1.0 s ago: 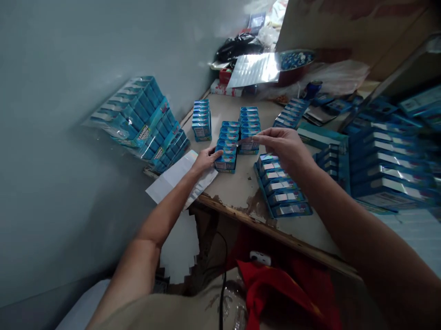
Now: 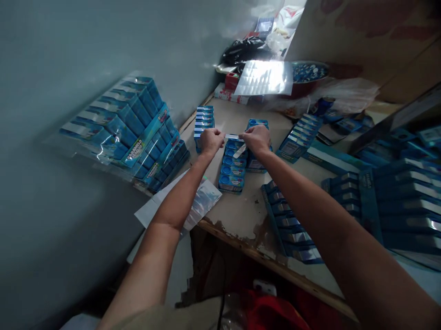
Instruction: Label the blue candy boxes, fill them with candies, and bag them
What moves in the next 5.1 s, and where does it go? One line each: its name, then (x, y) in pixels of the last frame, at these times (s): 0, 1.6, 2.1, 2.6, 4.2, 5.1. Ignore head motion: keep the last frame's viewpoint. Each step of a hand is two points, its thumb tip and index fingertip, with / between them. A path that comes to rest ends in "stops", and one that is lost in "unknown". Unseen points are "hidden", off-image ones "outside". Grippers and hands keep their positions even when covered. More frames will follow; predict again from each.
small holographic sticker sheet: (193, 202) (193, 202) (193, 202) (193, 202) (188, 213) (197, 206)
holographic sticker strip: (240, 151) (230, 142) (233, 143) (235, 145) hidden hidden
left hand: (224, 134)/(224, 139) (226, 141)/(219, 146) (224, 142)/(221, 147) (228, 156)/(227, 153) (186, 187)/(189, 186) (227, 169)/(221, 173)
right hand: (240, 137)/(242, 138) (235, 140)/(245, 135) (243, 143)/(243, 135) (246, 147)/(246, 141) (200, 185)/(199, 185) unknown

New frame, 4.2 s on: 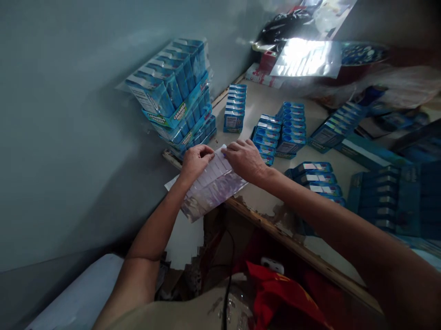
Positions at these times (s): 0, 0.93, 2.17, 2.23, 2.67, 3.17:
small holographic sticker sheet: (208, 183) (214, 182) (214, 182) (214, 182) (213, 176) (207, 173)
holographic sticker strip: hidden (258, 143) (261, 131) (261, 130) hidden hidden
left hand: (212, 156)/(215, 155) (258, 141)/(249, 146) (263, 132)/(249, 136) (263, 132)/(249, 137) (199, 167)/(188, 161) (192, 192)/(181, 189)

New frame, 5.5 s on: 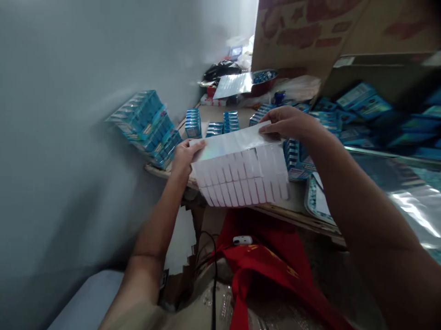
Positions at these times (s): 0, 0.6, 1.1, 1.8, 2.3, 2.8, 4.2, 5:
large holographic sticker sheet: (240, 167) (258, 179) (260, 173) (262, 174) (254, 174) stops
holographic sticker strip: hidden hidden hidden (226, 156) (206, 132) (207, 133) hidden hidden
right hand: (260, 133)/(258, 131) (244, 154)/(242, 153) (223, 150)/(220, 150) (228, 153)/(231, 159) (207, 126)/(213, 128) (209, 131)/(214, 133) unknown

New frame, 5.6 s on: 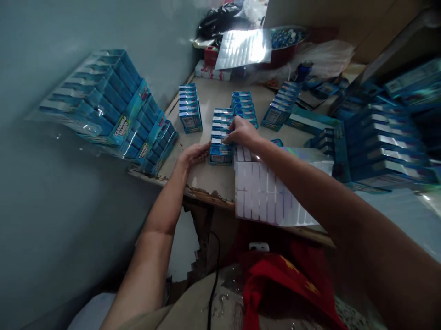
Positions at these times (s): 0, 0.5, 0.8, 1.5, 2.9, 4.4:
large holographic sticker sheet: (279, 187) (281, 195) (287, 190) (294, 182) (289, 183) (289, 183)
row of blue candy boxes: (222, 137) (222, 137) (222, 137) (222, 137) (222, 137) (196, 142)
holographic sticker strip: hidden hidden hidden (268, 158) (214, 150) hidden
holographic sticker strip: hidden hidden hidden hidden (227, 163) (211, 166)
left hand: (217, 142)/(206, 149) (250, 162)/(251, 151) (253, 148)/(250, 150) (257, 143)/(253, 145) (207, 146)/(206, 153) (209, 166)/(170, 153)
right hand: (227, 140)/(230, 131) (280, 174)/(281, 165) (280, 157)/(275, 146) (273, 158)/(268, 161) (221, 150)/(226, 152) (191, 140)/(204, 154)

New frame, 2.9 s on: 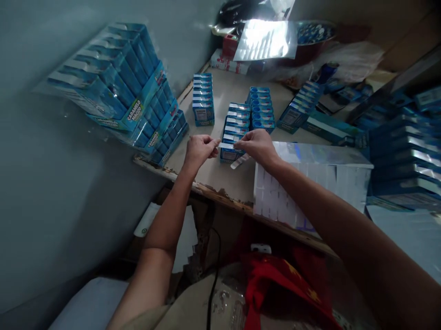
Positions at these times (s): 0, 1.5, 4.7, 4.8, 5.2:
large holographic sticker sheet: (307, 187) (307, 187) (296, 174) (300, 171) (306, 180)
row of blue candy boxes: (235, 132) (210, 135) (211, 131) stops
holographic sticker strip: (239, 161) (223, 162) hidden hidden hidden
left hand: (220, 141)/(218, 148) (219, 162)/(180, 144) (274, 142)/(263, 140) (274, 136)/(264, 136) (282, 137)/(269, 138)
right hand: (235, 146)/(239, 150) (205, 133)/(216, 149) (280, 100)/(281, 104) unknown

